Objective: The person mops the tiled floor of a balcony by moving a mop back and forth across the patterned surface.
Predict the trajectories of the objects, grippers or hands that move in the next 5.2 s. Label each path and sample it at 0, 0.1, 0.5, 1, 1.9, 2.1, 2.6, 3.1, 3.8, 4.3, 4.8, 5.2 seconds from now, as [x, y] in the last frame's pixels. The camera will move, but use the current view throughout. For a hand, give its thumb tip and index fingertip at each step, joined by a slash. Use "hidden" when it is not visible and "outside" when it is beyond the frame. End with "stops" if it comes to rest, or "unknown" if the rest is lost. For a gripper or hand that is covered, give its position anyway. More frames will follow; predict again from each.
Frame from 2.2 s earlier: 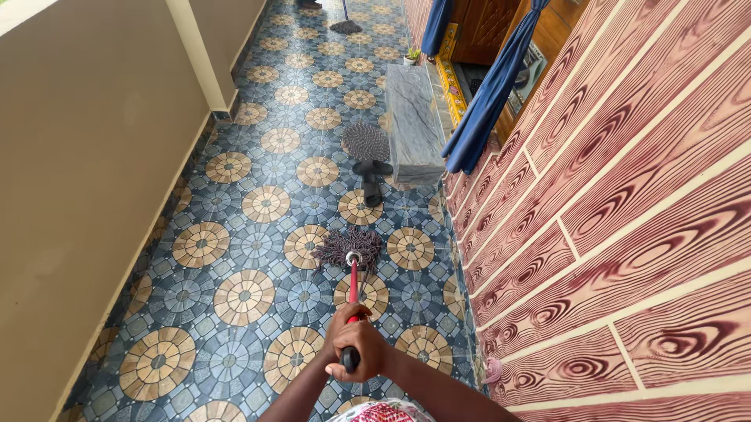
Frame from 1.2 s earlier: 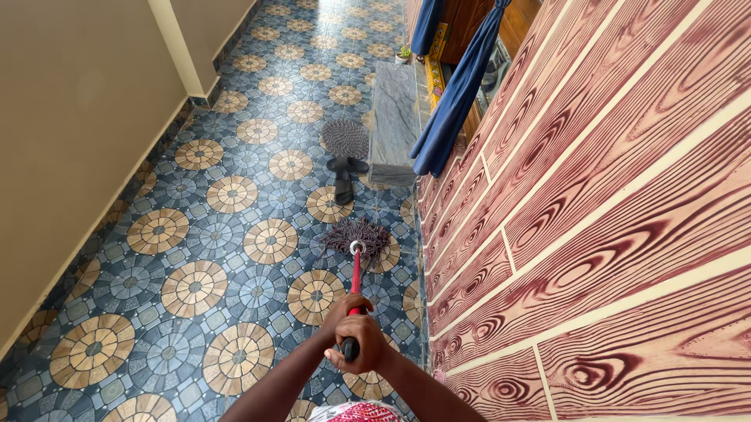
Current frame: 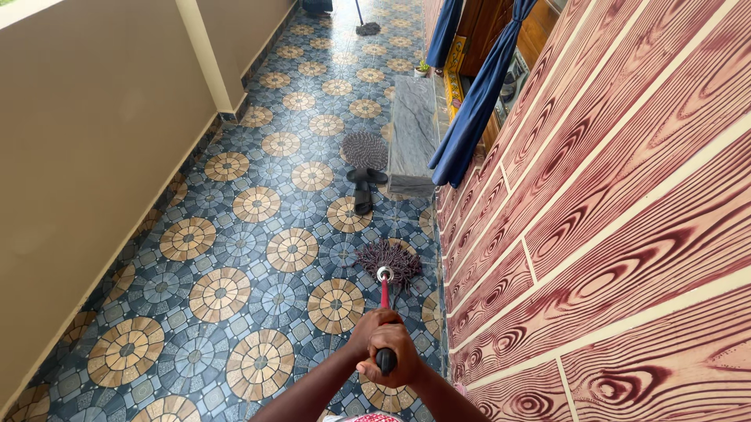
red-handled mop: [385, 291] [376, 292] [325, 287] [268, 267] [216, 282] [231, 276] [326, 279] [378, 278] [302, 311] [250, 282] [148, 325] [139, 296]
left hand: [398, 331]/[399, 326] [398, 332]/[396, 326] [370, 328]/[366, 313] [318, 302]/[315, 292] [271, 315]/[270, 306] [286, 311]/[284, 302] [358, 318]/[357, 308] [389, 329]/[392, 323] [371, 340]/[366, 324] [295, 322]/[297, 308] [246, 344]/[246, 329] [225, 329]/[223, 317]
right hand: [361, 367]/[381, 361] [363, 367]/[381, 359] [346, 342]/[362, 337] [295, 318]/[304, 308] [244, 343]/[259, 336] [260, 337]/[272, 332] [320, 337]/[337, 337] [355, 353]/[371, 350] [353, 355]/[365, 347] [251, 358]/[268, 346] [165, 375]/[202, 360] [158, 368]/[182, 354]

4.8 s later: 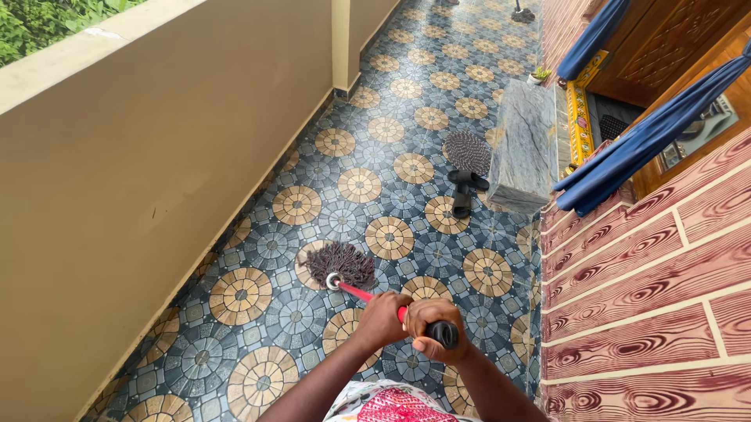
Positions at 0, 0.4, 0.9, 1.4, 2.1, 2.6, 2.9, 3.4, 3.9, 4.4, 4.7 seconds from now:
red-handled mop: [353, 291] [333, 261] [326, 207] [326, 176] [321, 126] [315, 115] [305, 114] [326, 117] [355, 119] [389, 122] [407, 120]
left hand: [415, 326]/[411, 311] [386, 306]/[384, 294] [347, 256]/[348, 252] [340, 223]/[343, 220] [332, 167]/[336, 165] [330, 160]/[334, 157] [326, 150]/[331, 146] [335, 156]/[341, 154] [361, 155]/[367, 151] [391, 162]/[394, 160] [410, 164]/[412, 161]
right hand: [415, 347]/[426, 338] [375, 333]/[388, 325] [327, 286]/[340, 277] [320, 243]/[333, 235] [305, 166]/[318, 162] [298, 154]/[311, 153] [293, 136]/[309, 138] [302, 151]/[315, 149] [332, 146]/[345, 146] [370, 150]/[381, 151] [394, 152]/[405, 153]

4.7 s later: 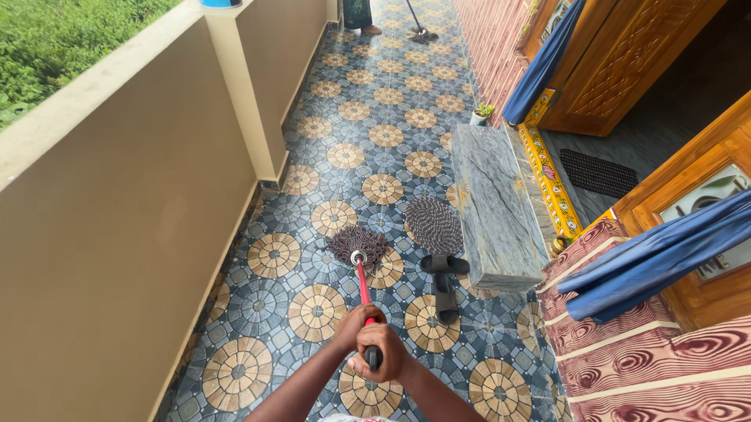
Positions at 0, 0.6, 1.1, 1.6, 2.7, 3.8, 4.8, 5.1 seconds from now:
red-handled mop: [361, 278] [390, 294] [389, 268] [380, 253] [294, 221] [305, 225] [358, 257] [325, 269]
left hand: [379, 330]/[381, 321] [421, 341]/[422, 326] [411, 320]/[409, 311] [400, 305]/[401, 296] [302, 265]/[305, 263] [332, 277]/[333, 268] [378, 302]/[379, 294] [360, 314]/[359, 307]
right hand: [354, 363]/[370, 356] [406, 362]/[422, 358] [392, 340]/[405, 339] [377, 319]/[392, 317] [255, 289]/[273, 280] [302, 297]/[316, 289] [359, 332]/[375, 320] [350, 344]/[365, 330]

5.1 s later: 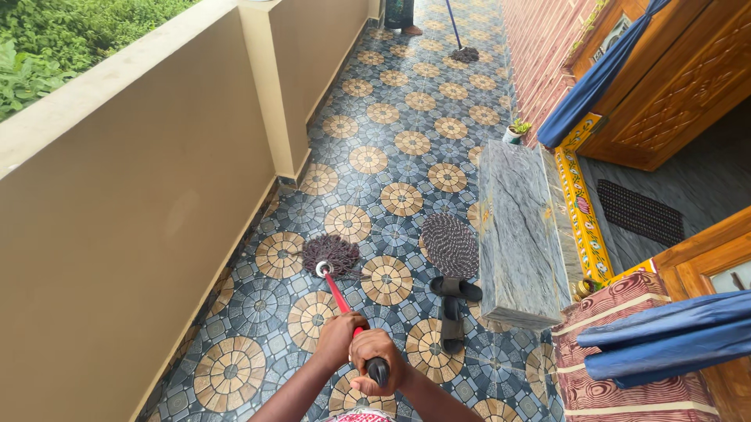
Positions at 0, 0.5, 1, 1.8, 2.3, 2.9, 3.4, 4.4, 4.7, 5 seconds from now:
red-handled mop: [336, 292] [271, 296] [247, 269] [255, 221] [271, 193] [260, 170] [259, 152] [279, 157] [295, 154] [296, 155]
left hand: [366, 342]/[366, 334] [313, 342]/[315, 330] [272, 319]/[281, 309] [270, 271]/[270, 264] [281, 243]/[287, 237] [280, 217]/[286, 211] [278, 199]/[284, 195] [307, 198]/[305, 195] stops
right hand: [352, 387]/[370, 371] [286, 386]/[308, 370] [220, 364]/[243, 351] [206, 301]/[231, 292] [237, 262]/[260, 258] [237, 218]/[254, 217] [229, 193]/[243, 190] [265, 175]/[282, 179] [271, 195]/[285, 192] [274, 194]/[289, 192]

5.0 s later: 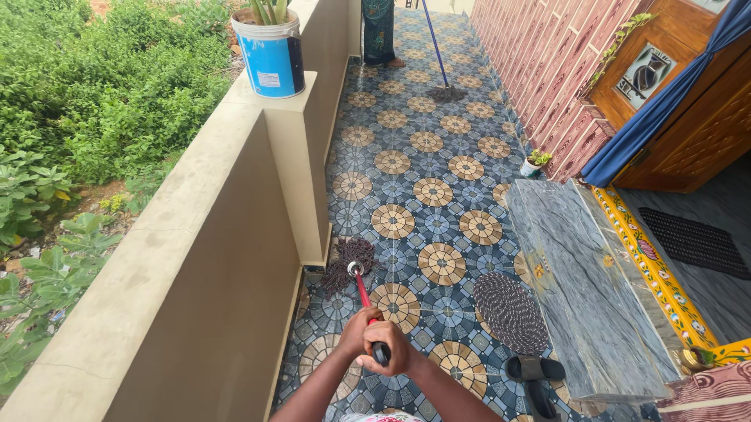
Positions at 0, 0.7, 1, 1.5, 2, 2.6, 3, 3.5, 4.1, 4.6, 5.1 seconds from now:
red-handled mop: [361, 288] [357, 297] [357, 294] [359, 312] [355, 294] [360, 309] [356, 286] [368, 320] [362, 289] [366, 315] [361, 291]
left hand: [382, 333]/[379, 321] [378, 337]/[375, 328] [377, 340]/[374, 333] [386, 354]/[381, 341] [377, 342]/[373, 335] [388, 348]/[385, 338] [375, 337]/[373, 330] [399, 356]/[395, 342] [383, 340]/[380, 329] [397, 355]/[394, 337] [386, 337]/[384, 324]
right hand: [362, 364]/[378, 354] [355, 376]/[372, 365] [355, 383]/[370, 370] [362, 392]/[381, 380] [355, 385]/[371, 372] [368, 382]/[385, 371] [353, 374]/[367, 362] [375, 388]/[395, 374] [362, 378]/[376, 364] [377, 389]/[397, 375] [371, 373]/[385, 362]

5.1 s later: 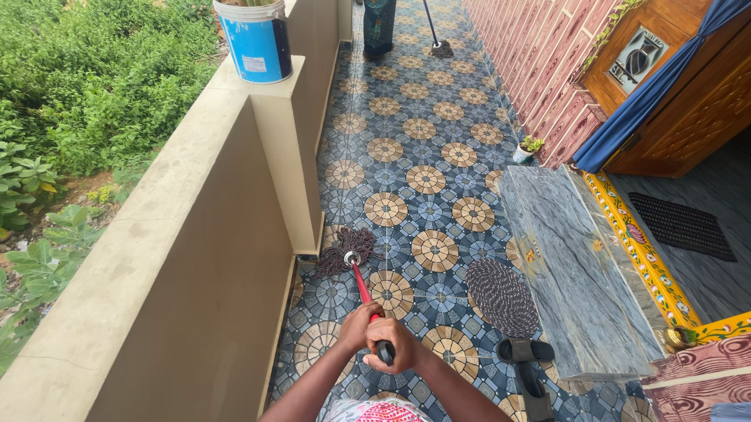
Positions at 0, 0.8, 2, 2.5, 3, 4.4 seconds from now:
red-handled mop: [359, 280] [358, 287] [419, 274] [450, 302] [452, 279] [454, 298]
left hand: [383, 326]/[381, 313] [380, 318]/[379, 303] [427, 319]/[425, 313] [448, 339]/[450, 328] [453, 324]/[453, 318] [465, 344]/[470, 331]
right hand: [368, 362]/[383, 352] [366, 349]/[373, 336] [412, 346]/[423, 344] [426, 358]/[441, 358] [431, 343]/[445, 346] [464, 359]/[477, 363]

